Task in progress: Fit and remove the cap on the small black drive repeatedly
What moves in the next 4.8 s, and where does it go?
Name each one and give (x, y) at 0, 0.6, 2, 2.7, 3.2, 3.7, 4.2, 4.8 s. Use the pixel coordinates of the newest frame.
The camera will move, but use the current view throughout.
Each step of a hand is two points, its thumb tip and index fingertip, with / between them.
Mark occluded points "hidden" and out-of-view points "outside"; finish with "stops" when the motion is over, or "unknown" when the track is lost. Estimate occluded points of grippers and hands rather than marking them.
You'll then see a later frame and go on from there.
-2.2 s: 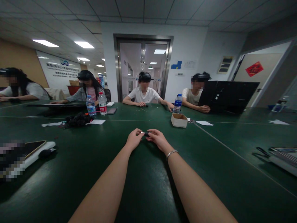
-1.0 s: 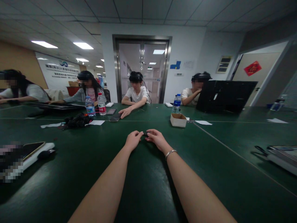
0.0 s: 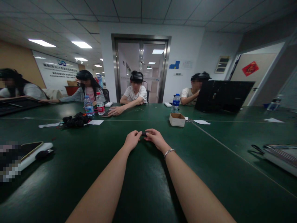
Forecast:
rounded black drive cap: (144, 134) (144, 135) hidden hidden hidden hidden hidden (202, 145)
left hand: (141, 132)/(141, 136) (142, 131)/(141, 136) (114, 139)/(111, 135) (59, 148)/(50, 150) (62, 147)/(55, 150) unknown
right hand: (146, 134)/(146, 131) (146, 133)/(146, 131) (166, 136)/(165, 139) (191, 136)/(190, 142) (193, 138)/(195, 143) (193, 141)/(196, 143) (194, 143)/(195, 143) (151, 140)/(150, 140)

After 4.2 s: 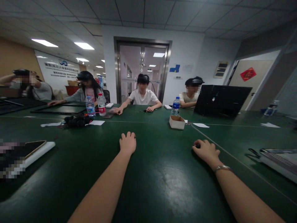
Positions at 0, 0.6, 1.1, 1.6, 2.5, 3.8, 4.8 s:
small USB drive with metal plug: hidden (190, 141) (190, 141) hidden hidden (210, 148) (210, 148)
rounded black drive cap: hidden hidden (144, 135) (137, 135) (137, 136) (137, 135) (139, 134)
left hand: (135, 138)/(134, 137) (141, 130)/(144, 131) (138, 127)/(142, 130) (135, 128)/(139, 131) stops
right hand: (194, 145)/(195, 145) (152, 141)/(151, 141) (138, 138)/(141, 134) (179, 138)/(178, 138) unknown

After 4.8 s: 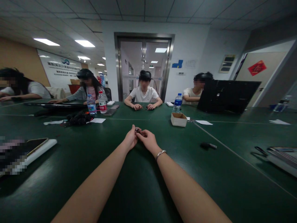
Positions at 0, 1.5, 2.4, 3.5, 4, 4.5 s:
left hand: (134, 125)/(139, 129) (140, 129)/(139, 129) stops
right hand: (137, 134)/(139, 134) (140, 138)/(141, 133) (143, 130)/(144, 130) stops

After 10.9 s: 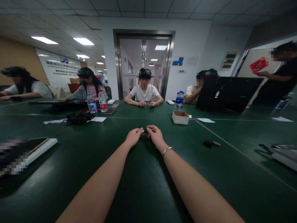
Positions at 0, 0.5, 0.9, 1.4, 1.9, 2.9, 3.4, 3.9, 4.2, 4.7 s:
left hand: (143, 128)/(142, 134) (143, 129)/(142, 131) (145, 130)/(143, 133) (143, 129)/(142, 133) (144, 130)/(143, 132) (141, 126)/(142, 136) (139, 125)/(141, 136) (141, 126)/(142, 123) (122, 130)/(121, 129) (69, 139)/(70, 140)
right hand: (146, 128)/(147, 127) (147, 129)/(147, 127) (147, 129)/(147, 127) (147, 129)/(147, 127) (147, 129)/(147, 127) (145, 130)/(146, 127) (145, 132)/(146, 128) (142, 132)/(142, 131) (154, 131)/(153, 129) (200, 140)/(201, 137)

